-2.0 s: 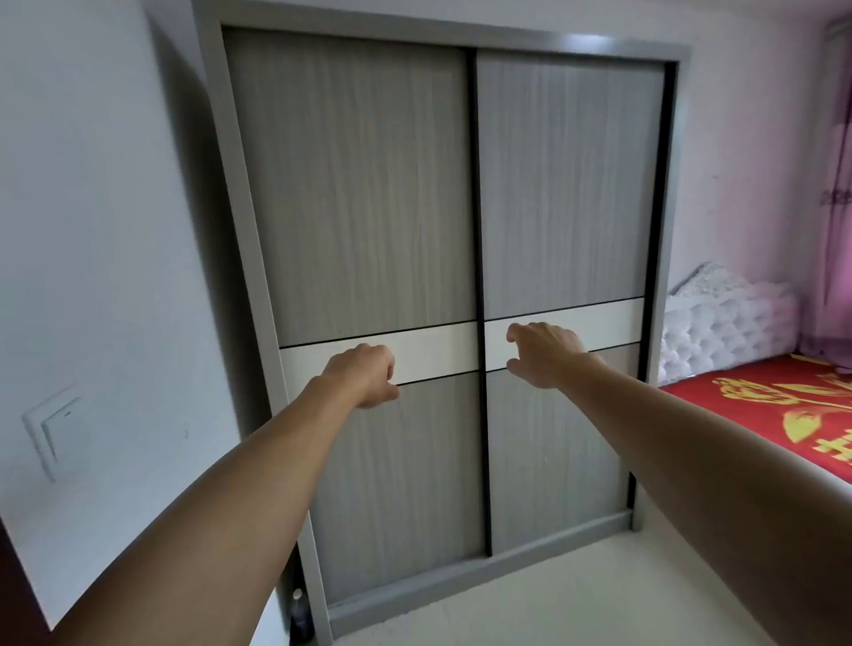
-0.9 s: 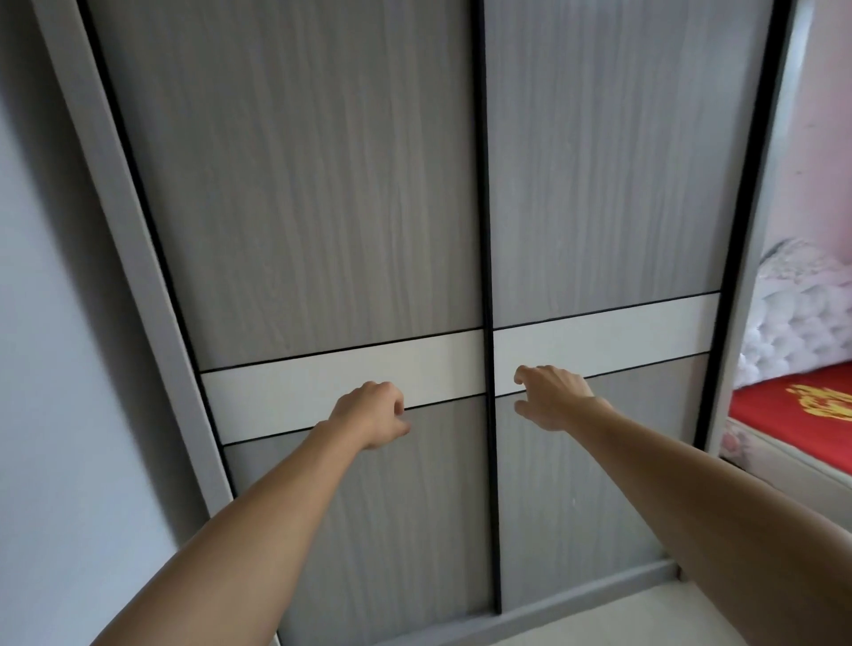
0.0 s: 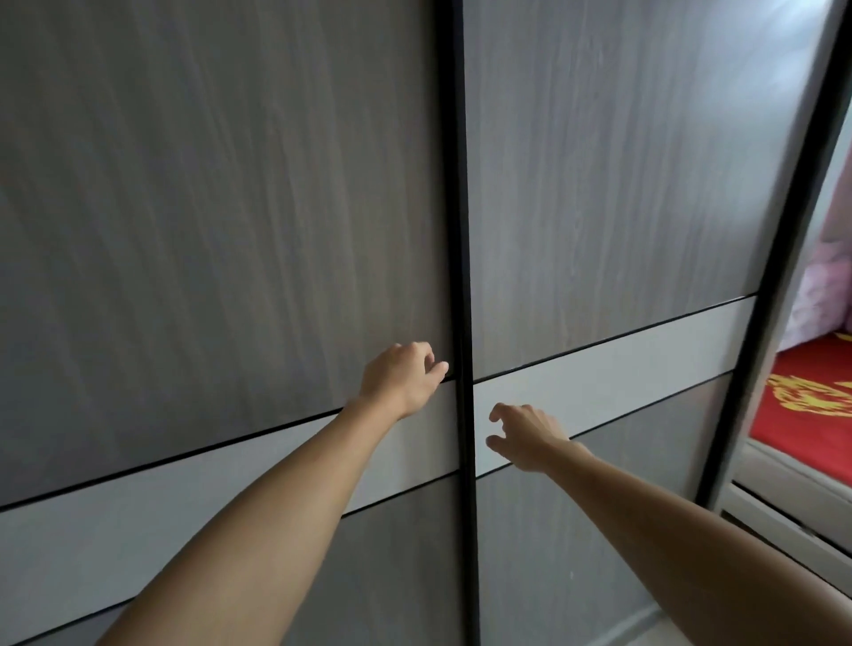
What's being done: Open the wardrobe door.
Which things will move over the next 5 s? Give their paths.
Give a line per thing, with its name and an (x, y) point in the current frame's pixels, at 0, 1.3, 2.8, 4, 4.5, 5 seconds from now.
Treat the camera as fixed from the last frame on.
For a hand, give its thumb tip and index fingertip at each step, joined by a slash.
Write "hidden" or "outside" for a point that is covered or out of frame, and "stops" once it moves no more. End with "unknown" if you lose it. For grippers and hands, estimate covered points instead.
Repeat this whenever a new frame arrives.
gray sliding wardrobe door with white band: (615, 320) (521, 356) (262, 380) (320, 414) stops
left hand: (444, 361)/(429, 369) (335, 344)/(304, 372) outside (442, 582)/(431, 577) (596, 556)/(579, 554) (619, 532)/(610, 535)
right hand: (488, 432)/(491, 413) (351, 471)/(366, 477) outside (581, 629)/(581, 594) (695, 577)/(688, 553) (688, 518)/(684, 506)

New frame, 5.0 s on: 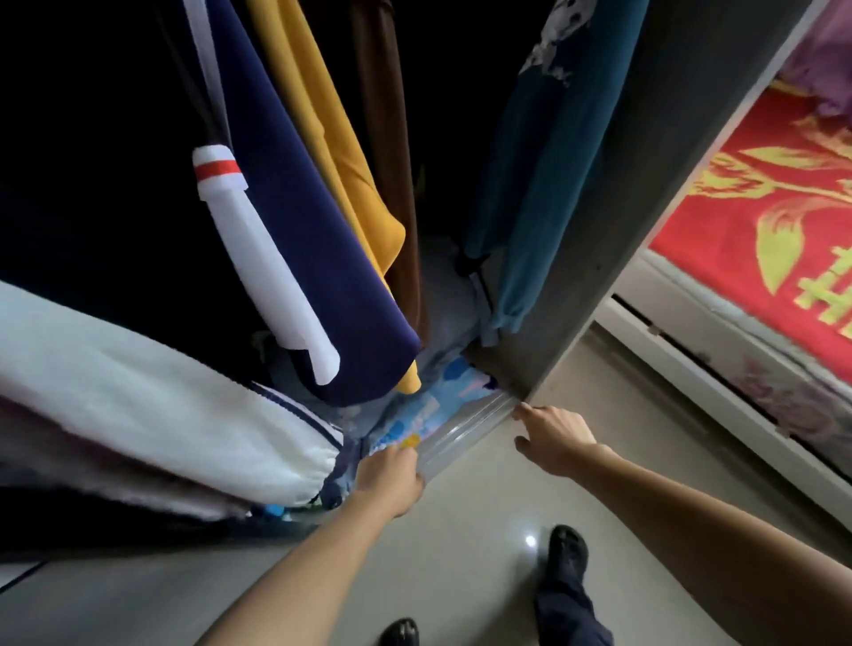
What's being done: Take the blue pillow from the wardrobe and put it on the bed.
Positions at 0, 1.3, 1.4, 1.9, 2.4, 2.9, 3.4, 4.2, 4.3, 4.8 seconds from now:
blue pillow: (433, 326) (383, 326) (379, 324) (405, 339) (428, 406) (527, 468) (710, 469) outside outside outside
left hand: (416, 471)/(405, 470) (398, 406)/(379, 380) (397, 402)/(376, 379) (386, 397)/(378, 390) (383, 430)/(381, 426) (448, 484)/(448, 475) (599, 449)/(590, 437) outside outside (818, 70)/(808, 80)
right hand: (514, 434)/(515, 410) (428, 343)/(419, 331) (429, 345)/(423, 335) (443, 366)/(438, 358) (443, 379)/(442, 373) (530, 410)/(536, 407) (708, 413)/(718, 408) outside outside outside

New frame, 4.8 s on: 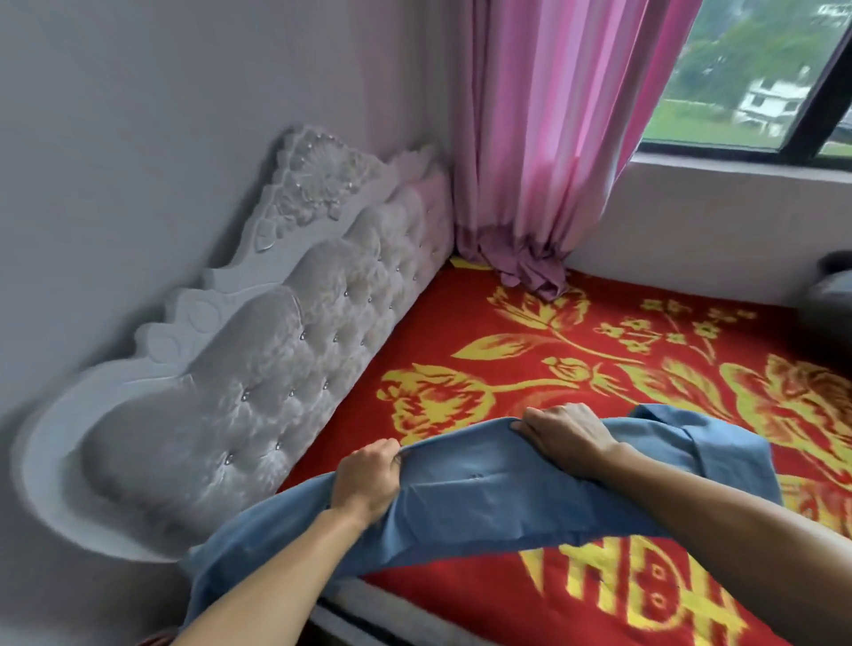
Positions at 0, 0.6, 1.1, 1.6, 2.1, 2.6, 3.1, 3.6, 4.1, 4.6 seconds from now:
blue pillow: (486, 493) (457, 390) (457, 344) (476, 395) (470, 381) (470, 336) (472, 331) (463, 319) stops
left hand: (396, 449)/(391, 465) (388, 316)/(383, 326) (439, 296)/(434, 303) (449, 352)/(439, 340) (439, 311)/(428, 321) (437, 284)/(424, 278) (421, 335)/(409, 324) (420, 365)/(412, 367) (360, 405)/(353, 403) (364, 518)/(355, 516)
right hand: (512, 422)/(539, 429) (471, 288)/(485, 292) (478, 265)/(486, 266) (520, 354)/(534, 355) (513, 317)/(532, 326) (500, 284)/(517, 283) (479, 344)/(488, 334) (487, 349)/(493, 350) (446, 364)/(454, 365) (448, 446)/(455, 439)

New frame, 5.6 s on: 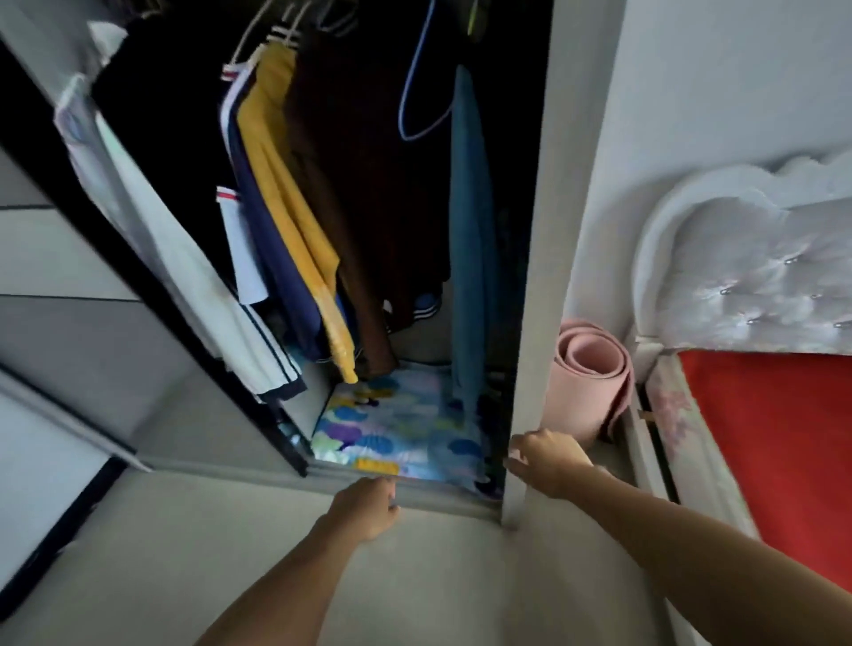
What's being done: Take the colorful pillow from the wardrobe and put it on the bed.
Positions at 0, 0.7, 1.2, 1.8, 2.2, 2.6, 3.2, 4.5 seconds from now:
colorful patterned pillow: (399, 426) (399, 426) (399, 426) (397, 432) (383, 454) (357, 463) (443, 507) outside
left hand: (400, 506)/(393, 496) (321, 458)/(323, 454) (357, 461)/(357, 461) (361, 467)/(362, 435) (340, 462)/(344, 447) (313, 470)/(313, 450) (387, 496)/(401, 463) outside
right hand: (505, 456)/(513, 455) (400, 454)/(411, 445) (412, 465)/(414, 443) (412, 454)/(412, 438) (407, 464)/(414, 450) (396, 469)/(403, 458) (497, 558)/(515, 540) outside

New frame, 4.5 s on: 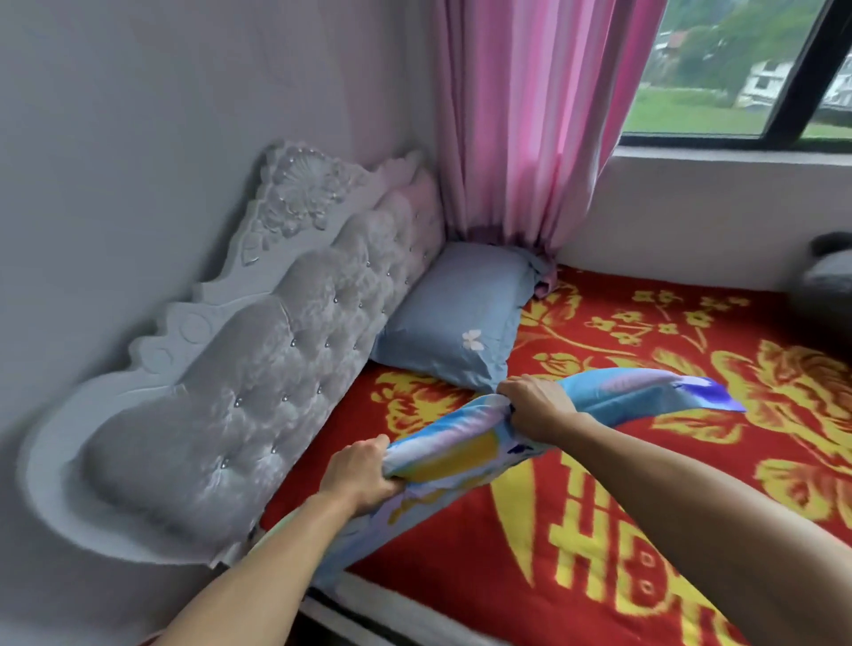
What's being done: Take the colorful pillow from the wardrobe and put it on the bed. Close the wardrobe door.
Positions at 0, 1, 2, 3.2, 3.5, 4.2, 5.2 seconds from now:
colorful patterned pillow: (459, 453) (360, 362) (401, 431) (403, 452) stops
left hand: (402, 483)/(383, 464) (359, 412)/(338, 405) (348, 437)/(336, 437) (345, 512)/(339, 512) (310, 553)/(309, 554) outside unknown
right hand: (516, 414)/(507, 403) (390, 345)/(377, 340) (433, 377)/(432, 374) (429, 458)/(431, 453) (414, 460)/(414, 452) outside unknown

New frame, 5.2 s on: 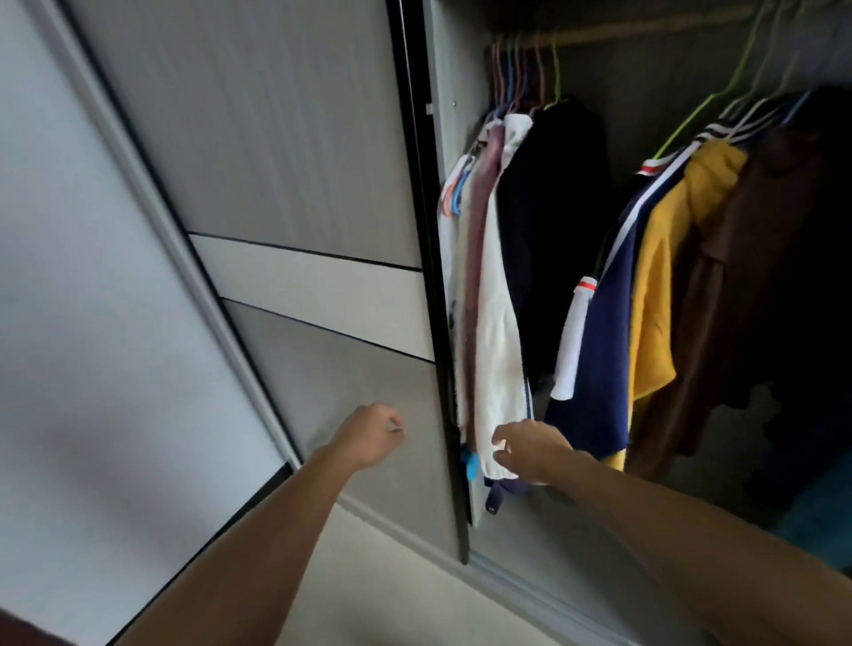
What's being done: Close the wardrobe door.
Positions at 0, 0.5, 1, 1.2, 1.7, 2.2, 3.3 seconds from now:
gray sliding wardrobe door with white band: (319, 266) (315, 218) (321, 201) (320, 193) (396, 189) (561, 190) (781, 204)
left hand: (400, 431)/(400, 429) (419, 257)/(403, 274) (434, 236)/(408, 250) (451, 241)/(428, 254) (563, 251)/(559, 249) (761, 264)/(759, 256) outside
right hand: (498, 451)/(493, 444) (427, 356)/(461, 367) (437, 358)/(461, 370) (453, 364)/(472, 378) (547, 389)/(566, 408) (702, 432)/(713, 470) outside

